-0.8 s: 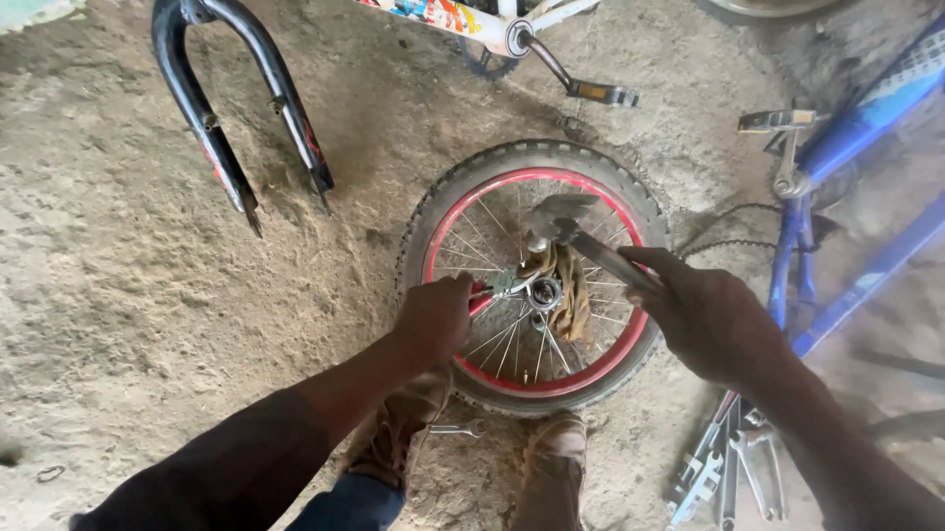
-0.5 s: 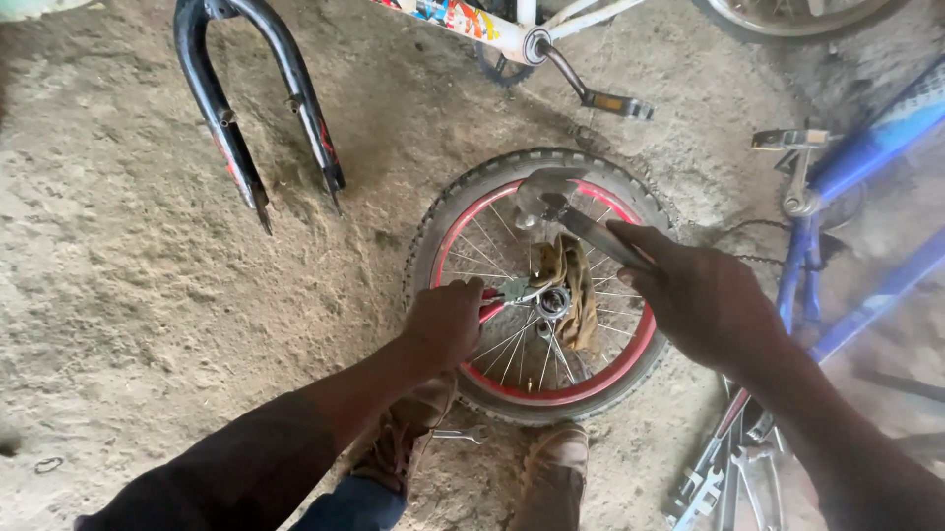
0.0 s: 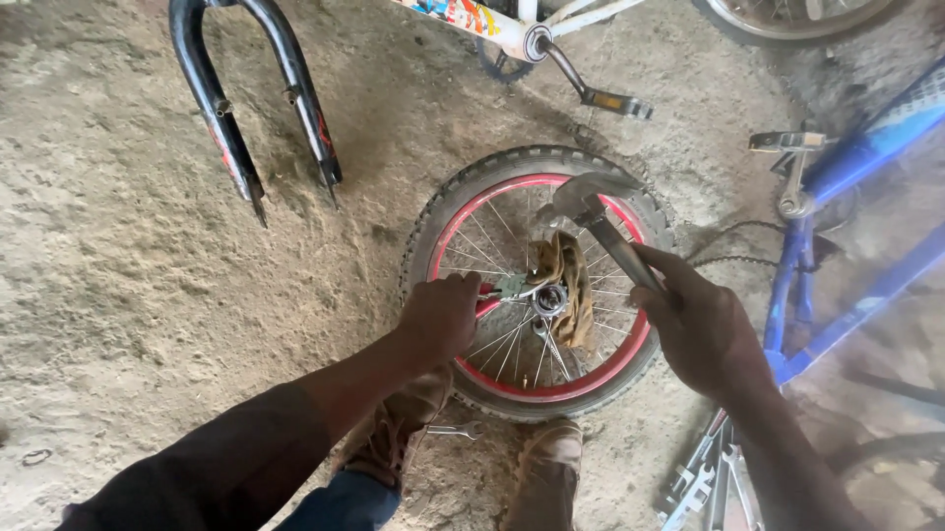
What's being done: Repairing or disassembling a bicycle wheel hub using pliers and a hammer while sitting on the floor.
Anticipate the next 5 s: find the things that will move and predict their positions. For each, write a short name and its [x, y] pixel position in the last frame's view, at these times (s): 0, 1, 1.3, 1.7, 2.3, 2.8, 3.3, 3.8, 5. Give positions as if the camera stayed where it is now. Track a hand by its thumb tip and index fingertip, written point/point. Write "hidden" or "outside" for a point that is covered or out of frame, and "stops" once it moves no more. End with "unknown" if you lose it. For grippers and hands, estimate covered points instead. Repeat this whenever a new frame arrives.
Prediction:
metal claw hammer: [613, 242] [582, 269] [634, 175] [664, 154] [622, 173] [567, 216] [536, 245] [540, 262] [700, 231]
red-handled pliers: [490, 295] [497, 303] [499, 316] [496, 307] [499, 316] [502, 319] [498, 322] [498, 334] [479, 291]
dirty brown rag: [571, 288] [571, 288] [571, 288] [571, 288] [571, 288] [571, 288] [570, 313] [571, 314] [597, 261]
left hand: [476, 308]/[466, 291] [495, 313]/[473, 307] [501, 316]/[475, 311] [477, 320]/[473, 311] [483, 337]/[477, 321] [484, 343]/[479, 322] [487, 348]/[480, 327] [497, 351]/[486, 336] [479, 296]/[456, 288]
right hand: [632, 294]/[632, 253] [614, 270]/[580, 227] [648, 235]/[650, 172] [669, 221]/[671, 157] [636, 232]/[649, 169] [568, 281]/[570, 257] [545, 290]/[545, 271] [557, 303]/[552, 282] [672, 257]/[656, 278]

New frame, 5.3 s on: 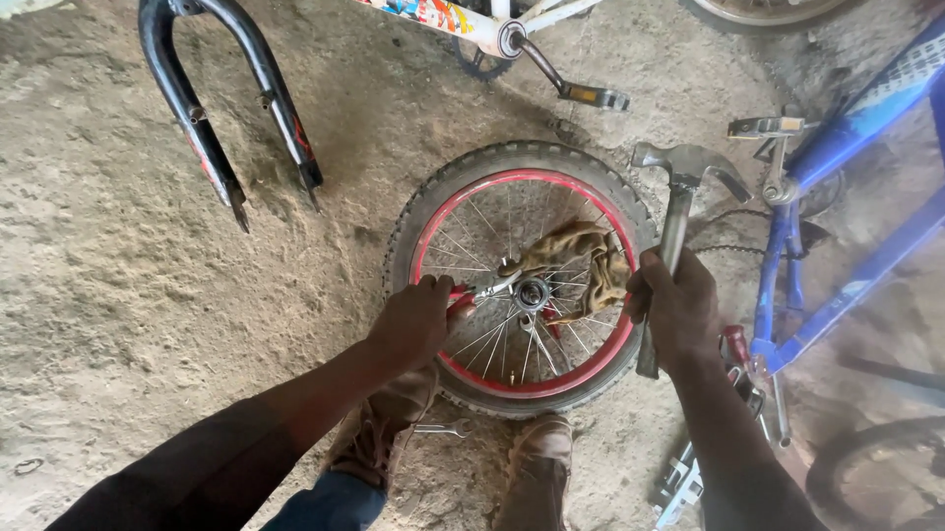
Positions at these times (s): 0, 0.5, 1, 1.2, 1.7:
metal claw hammer: [675, 229] [663, 228] [651, 228] [621, 215] [585, 138]
right hand: [650, 260]/[639, 275] [639, 260]/[627, 278] [629, 263]/[620, 275] [615, 264]/[612, 262] [595, 199]/[593, 136]

